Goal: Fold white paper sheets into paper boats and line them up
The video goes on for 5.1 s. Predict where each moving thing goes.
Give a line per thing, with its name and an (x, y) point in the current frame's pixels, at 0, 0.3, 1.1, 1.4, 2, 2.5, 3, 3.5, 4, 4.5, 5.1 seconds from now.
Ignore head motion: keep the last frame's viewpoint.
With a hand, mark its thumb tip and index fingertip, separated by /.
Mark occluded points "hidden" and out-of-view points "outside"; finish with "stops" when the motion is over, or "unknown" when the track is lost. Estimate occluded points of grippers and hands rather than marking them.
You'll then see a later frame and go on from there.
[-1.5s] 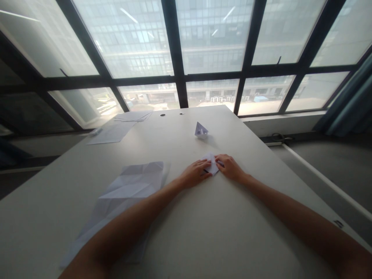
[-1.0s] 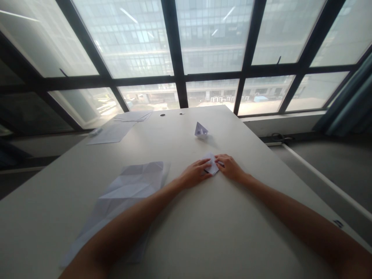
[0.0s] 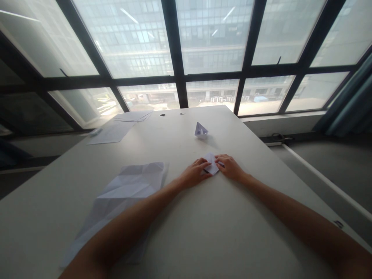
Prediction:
white folded paper boat: (212, 165) (212, 164) (212, 164) (212, 163) (212, 164) (211, 166) (211, 166) (211, 168) (214, 171) stops
left hand: (211, 175)/(213, 164) (210, 173)/(210, 163) (209, 170)/(209, 165) (206, 168)/(209, 166) (206, 166)/(209, 165) (205, 163)/(206, 166) (201, 161)/(202, 156) (201, 166)/(208, 163) (207, 168)/(211, 165) (206, 166)/(209, 165) (205, 167)/(208, 162)

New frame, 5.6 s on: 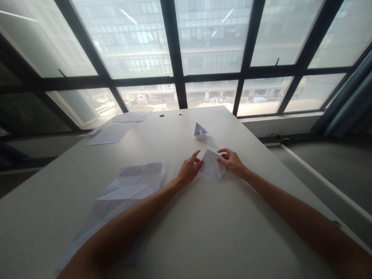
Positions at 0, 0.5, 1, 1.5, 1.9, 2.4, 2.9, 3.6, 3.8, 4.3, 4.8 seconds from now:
white folded paper boat: (213, 165) (213, 164) (212, 154) (216, 161) (212, 163) (209, 161) (209, 162) (210, 163) stops
left hand: (202, 161)/(201, 150) (207, 161)/(208, 155) (204, 159)/(204, 152) (204, 166)/(211, 165) (199, 169)/(208, 167) (203, 168)/(207, 166) (201, 163)/(203, 157) (207, 172)/(211, 162) stops
right hand: (216, 159)/(218, 153) (218, 160)/(214, 156) (219, 158)/(218, 154) (220, 160)/(219, 160) (224, 160)/(216, 159) (218, 165)/(213, 167) (217, 160)/(216, 161) (214, 167)/(211, 163) (214, 167)/(211, 164) (217, 164)/(212, 163) (225, 160)/(218, 159)

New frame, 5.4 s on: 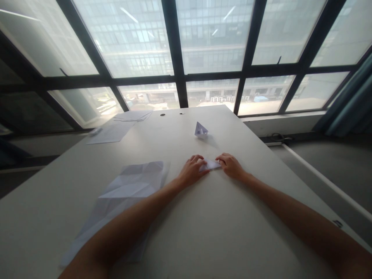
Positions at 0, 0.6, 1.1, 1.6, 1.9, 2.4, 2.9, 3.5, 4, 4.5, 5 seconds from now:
white folded paper boat: (211, 164) (212, 163) (211, 162) (209, 162) (208, 161) (210, 161) (207, 162) (206, 167) (206, 167) (204, 159) (207, 167)
left hand: (208, 171)/(208, 164) (208, 167)/(208, 162) (204, 163)/(208, 154) (203, 159)/(207, 155) (207, 163)/(207, 155) (210, 169)/(209, 157) (210, 166)/(208, 166) (207, 161)/(203, 169) (208, 165)/(205, 168) (206, 160)/(206, 161) (209, 169)/(207, 169)
right hand: (220, 160)/(215, 161) (214, 166)/(213, 161) (215, 164)/(212, 157) (215, 162)/(208, 155) (214, 165)/(207, 158) (212, 167)/(212, 164) (208, 163)/(208, 165) (207, 159)/(209, 166) (207, 160)/(211, 166) (206, 166)/(208, 170) (207, 161)/(210, 165)

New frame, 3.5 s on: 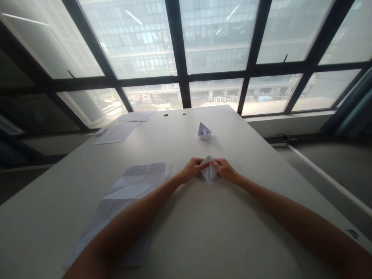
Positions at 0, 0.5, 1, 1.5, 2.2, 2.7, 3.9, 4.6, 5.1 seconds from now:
white folded paper boat: (209, 168) (209, 169) (207, 161) (210, 168) (211, 167) (209, 154) (205, 161) (203, 158) (202, 162)
left hand: (211, 163)/(206, 171) (212, 166)/(208, 170) (209, 162)/(209, 162) (213, 171)/(210, 171) (208, 159)/(208, 168) (196, 150)/(199, 151) (208, 162)/(208, 157) (208, 161)/(209, 159) (193, 149)/(195, 149)
right hand: (210, 161)/(213, 168) (211, 161)/(215, 167) (209, 168)/(211, 172) (210, 163)/(214, 167) (213, 158)/(217, 166) (224, 150)/(224, 155) (209, 163)/(212, 169) (206, 168)/(207, 172) (208, 172)/(210, 174)

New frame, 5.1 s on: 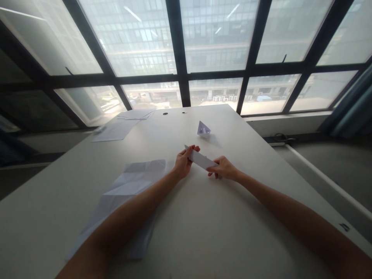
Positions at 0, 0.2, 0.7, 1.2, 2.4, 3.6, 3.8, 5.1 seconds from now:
white folded paper boat: (201, 160) (203, 159) (196, 150) (203, 158) (211, 163) (210, 160) (210, 160) (212, 154)
left hand: (193, 147)/(194, 147) (194, 148)/(196, 147) (194, 148)/(194, 148) (201, 153)/(202, 153) (209, 161)/(209, 164) (203, 164)/(208, 159) (203, 163)/(207, 158) (201, 152)/(203, 152)
right hand: (207, 170)/(209, 172) (209, 167)/(210, 169) (211, 162)/(212, 164) (211, 162)/(212, 164) (213, 160)/(213, 162) (216, 161)/(215, 156) (215, 160)/(215, 156) (217, 154)/(219, 155)

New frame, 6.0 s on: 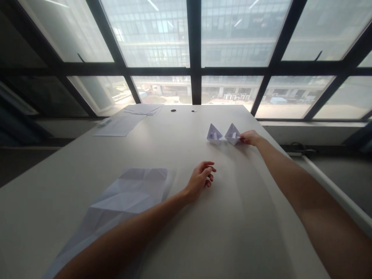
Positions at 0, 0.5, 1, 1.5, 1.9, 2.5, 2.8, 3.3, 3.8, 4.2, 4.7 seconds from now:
creased white paper sheet: (121, 211) (121, 211) (121, 211) (121, 211) (135, 226) (149, 212) (153, 208) (164, 208) (225, 202) (232, 200) (230, 199)
left hand: (213, 169)/(214, 165) (213, 168)/(214, 164) (219, 170)/(222, 171) (165, 176)/(170, 174) (155, 198)/(162, 184) (149, 193)/(151, 177) (149, 192)/(150, 176) (140, 190)/(144, 173) (182, 181)/(184, 166) (224, 199)/(223, 176) (223, 199)/(222, 176)
right hand: (237, 137)/(240, 137) (238, 135)/(239, 135) (244, 149)/(242, 151) (211, 171)/(211, 176) (163, 185)/(166, 178) (180, 170)/(181, 173) (197, 166)/(200, 167) (196, 183)/(194, 184) (247, 181)/(243, 176) (248, 175)/(244, 168) (230, 172)/(228, 160)

